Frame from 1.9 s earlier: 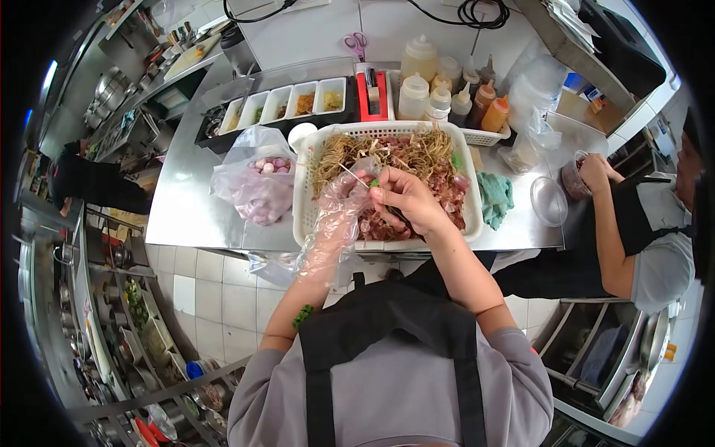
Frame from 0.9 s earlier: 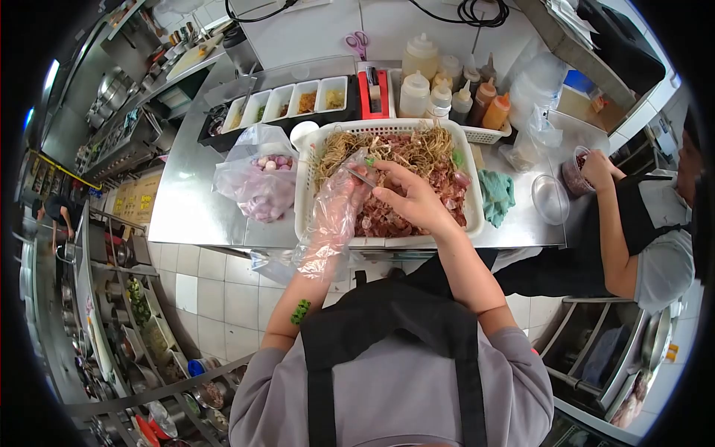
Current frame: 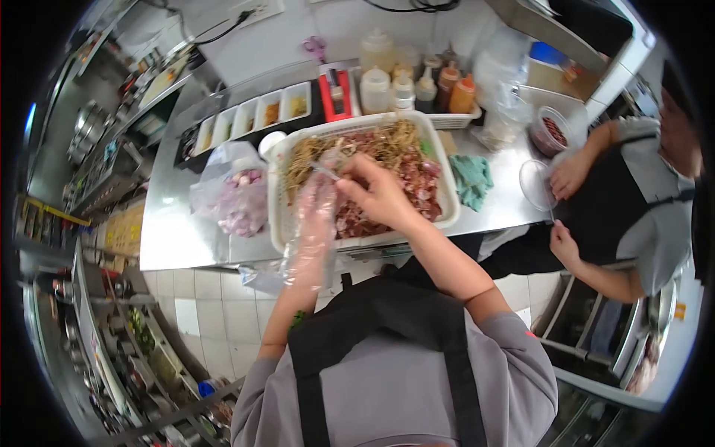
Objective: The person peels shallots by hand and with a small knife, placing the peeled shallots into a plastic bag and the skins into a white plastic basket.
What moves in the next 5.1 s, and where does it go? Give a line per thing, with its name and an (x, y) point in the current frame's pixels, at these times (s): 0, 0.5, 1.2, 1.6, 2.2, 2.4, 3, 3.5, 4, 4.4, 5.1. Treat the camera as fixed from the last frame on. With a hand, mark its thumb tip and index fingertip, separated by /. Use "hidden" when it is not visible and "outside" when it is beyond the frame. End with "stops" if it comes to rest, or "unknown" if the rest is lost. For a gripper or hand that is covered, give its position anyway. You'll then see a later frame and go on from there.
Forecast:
small paring knife: (332, 175) (362, 168) (338, 192) (332, 189) (342, 192) (336, 190) (366, 174) (339, 192) (340, 187) (339, 178) (355, 168)
left hand: (337, 189)/(333, 176) (323, 184)/(325, 171) (319, 187)/(318, 178) (318, 189)/(315, 174) (324, 191)/(321, 181) (330, 195)/(325, 184) (332, 192)/(325, 173) (331, 195)/(322, 177) (329, 194)/(324, 175) (321, 190)/(316, 174) (313, 189)/(312, 175)
right hand: (340, 184)/(346, 177) (365, 176)/(363, 158) (343, 203)/(333, 180) (339, 198)/(330, 183) (348, 204)/(340, 185) (346, 201)/(337, 181) (365, 179)/(363, 159) (348, 201)/(341, 180) (343, 193)/(337, 185) (344, 184)/(339, 176) (356, 177)/(353, 163)

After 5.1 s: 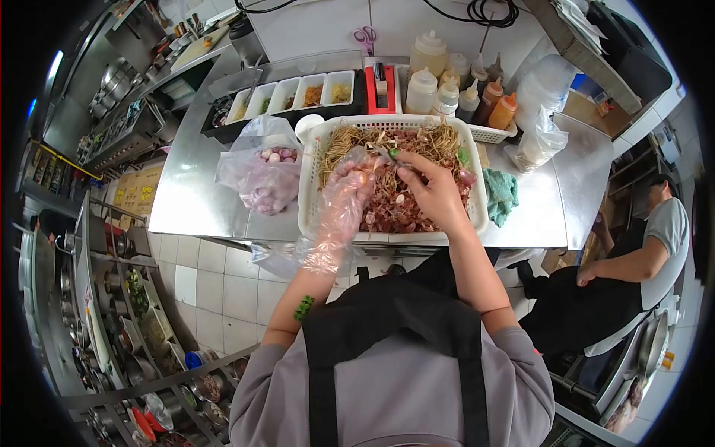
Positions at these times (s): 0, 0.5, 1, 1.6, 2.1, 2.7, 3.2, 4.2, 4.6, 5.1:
small paring knife: (400, 164) (365, 186) (352, 183) (361, 179) (367, 159) (383, 183) (399, 180) (372, 181) (373, 181) (405, 161)
shallot: (369, 164) (342, 168) (340, 168) (343, 166) (356, 172) (366, 175) (358, 176) (354, 171) (353, 171) (369, 176)
left hand: (355, 177)/(355, 163) (329, 174)/(341, 157) (324, 174)/(341, 159) (331, 174)/(344, 162) (344, 172)/(353, 158) (370, 184)/(363, 162) (362, 178)/(352, 160) (341, 176)/(351, 164) (341, 175)/(353, 163) (365, 182)/(367, 164)
right hand: (401, 173)/(398, 159) (371, 197)/(365, 174) (368, 195)/(360, 176) (373, 188)/(366, 166) (380, 172)/(370, 154) (394, 188)/(385, 162) (402, 188)/(390, 173) (382, 194)/(375, 174) (381, 191)/(372, 173) (407, 169)/(400, 154)

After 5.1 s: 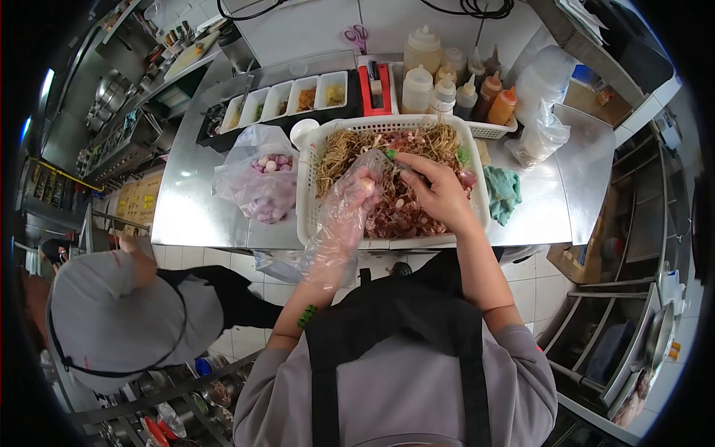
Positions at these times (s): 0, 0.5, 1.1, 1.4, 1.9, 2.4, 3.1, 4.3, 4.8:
small paring knife: (402, 168) (389, 195) (395, 202) (391, 200) (389, 191) (383, 193) (380, 194) (395, 171) (390, 180)
shallot: (365, 184) (369, 187) (371, 190) (368, 185) (362, 183) (363, 186) (362, 183) (362, 180) (351, 175)
left hand: (362, 191)/(363, 172) (375, 200)/(371, 175) (377, 206)/(372, 178) (380, 203)/(377, 172) (375, 198)/(362, 175) (372, 196)/(364, 176) (373, 190)/(358, 172) (367, 190)/(358, 171) (354, 177)/(341, 155)
right hand: (404, 176)/(396, 160) (402, 208)/(394, 183) (406, 213)/(396, 192) (402, 207)/(390, 190) (403, 202)/(392, 179) (394, 202)/(384, 186) (395, 206)/(384, 183) (399, 181)/(392, 164) (395, 190)/(393, 161)

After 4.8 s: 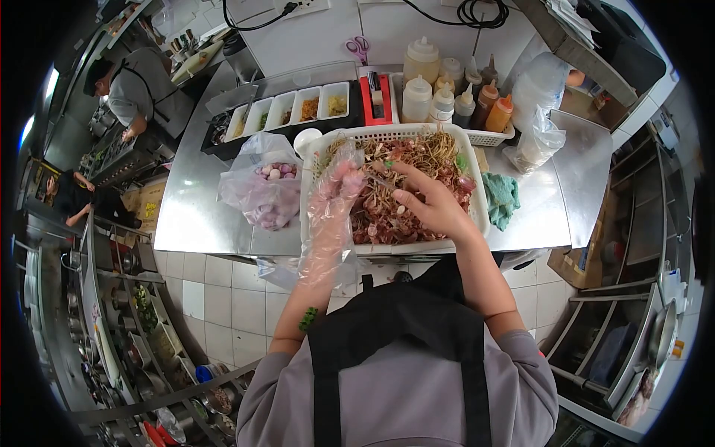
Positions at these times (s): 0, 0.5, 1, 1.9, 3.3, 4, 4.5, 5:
small paring knife: (391, 186) (372, 192) (377, 191) (392, 185) (384, 192) (402, 175) (376, 196) (380, 191)
left hand: (357, 183)/(344, 162) (360, 191)/(346, 178) (369, 199)/(354, 186) (367, 200)/(348, 184) (357, 194)/(353, 174) (357, 185)/(360, 170) (351, 190)/(350, 171) (353, 193)/(351, 173)
right hand: (396, 195)/(394, 168) (384, 206)/(376, 185) (383, 204)/(375, 181) (395, 198)/(391, 176) (389, 203)/(382, 181) (404, 186)/(400, 167) (385, 209)/(378, 184) (384, 200)/(377, 182)

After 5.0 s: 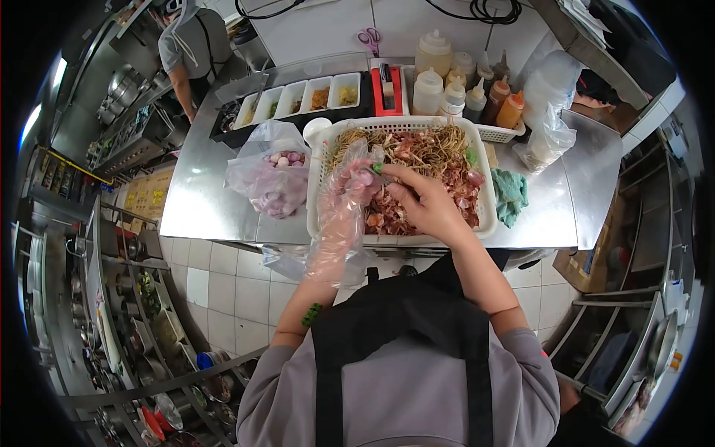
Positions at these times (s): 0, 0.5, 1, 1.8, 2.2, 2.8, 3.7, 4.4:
small paring knife: (388, 180) (388, 183) (384, 183) (389, 187) (392, 178) (413, 160) (462, 198) (463, 198)
shallot: (363, 175) (363, 168) (366, 175) (367, 170) (367, 177) (374, 180) (277, 154) (270, 159)
left hand: (361, 182)/(359, 161) (353, 178)/(359, 159) (362, 184)/(365, 163) (360, 182)/(365, 166) (367, 182)/(363, 161) (376, 184)/(367, 161) (286, 150)/(279, 143) (278, 157)/(274, 145)
right hand: (392, 190)/(385, 171) (398, 193)/(389, 173) (397, 194)/(386, 176) (398, 198)/(387, 178) (398, 189)/(389, 172) (418, 172)/(414, 151) (447, 196)/(444, 186) (444, 204)/(444, 196)

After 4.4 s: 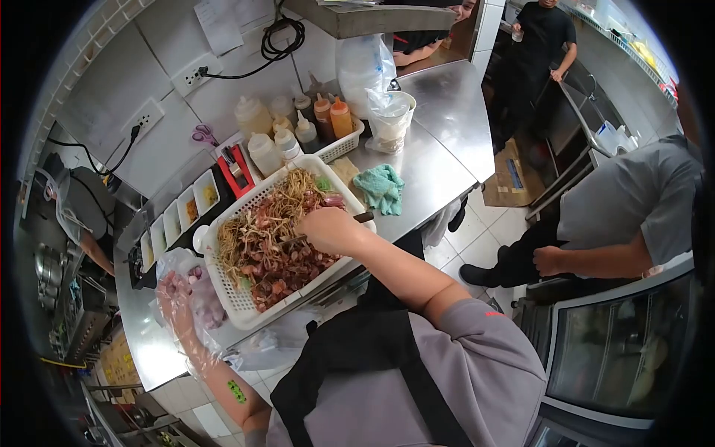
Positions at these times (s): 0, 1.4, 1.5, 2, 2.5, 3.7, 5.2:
small paring knife: (328, 225) (325, 226) (323, 226) (322, 224) (324, 225) (306, 234) (293, 203)
shallot: (174, 286) (180, 289) (185, 291) (191, 295) (180, 295) hidden hidden
left hand: (179, 281)/(172, 273) (189, 285)/(179, 277) (193, 286)/(183, 278) (197, 289)/(189, 283) (186, 289)/(178, 285) (183, 293)/(178, 288) (248, 225)/(240, 207)
right hand: (316, 241)/(313, 234) (303, 239)/(292, 227) (306, 241)/(292, 228) (306, 237)/(294, 231) (303, 238)/(295, 225) (318, 234)/(310, 227) (295, 213)/(289, 197)

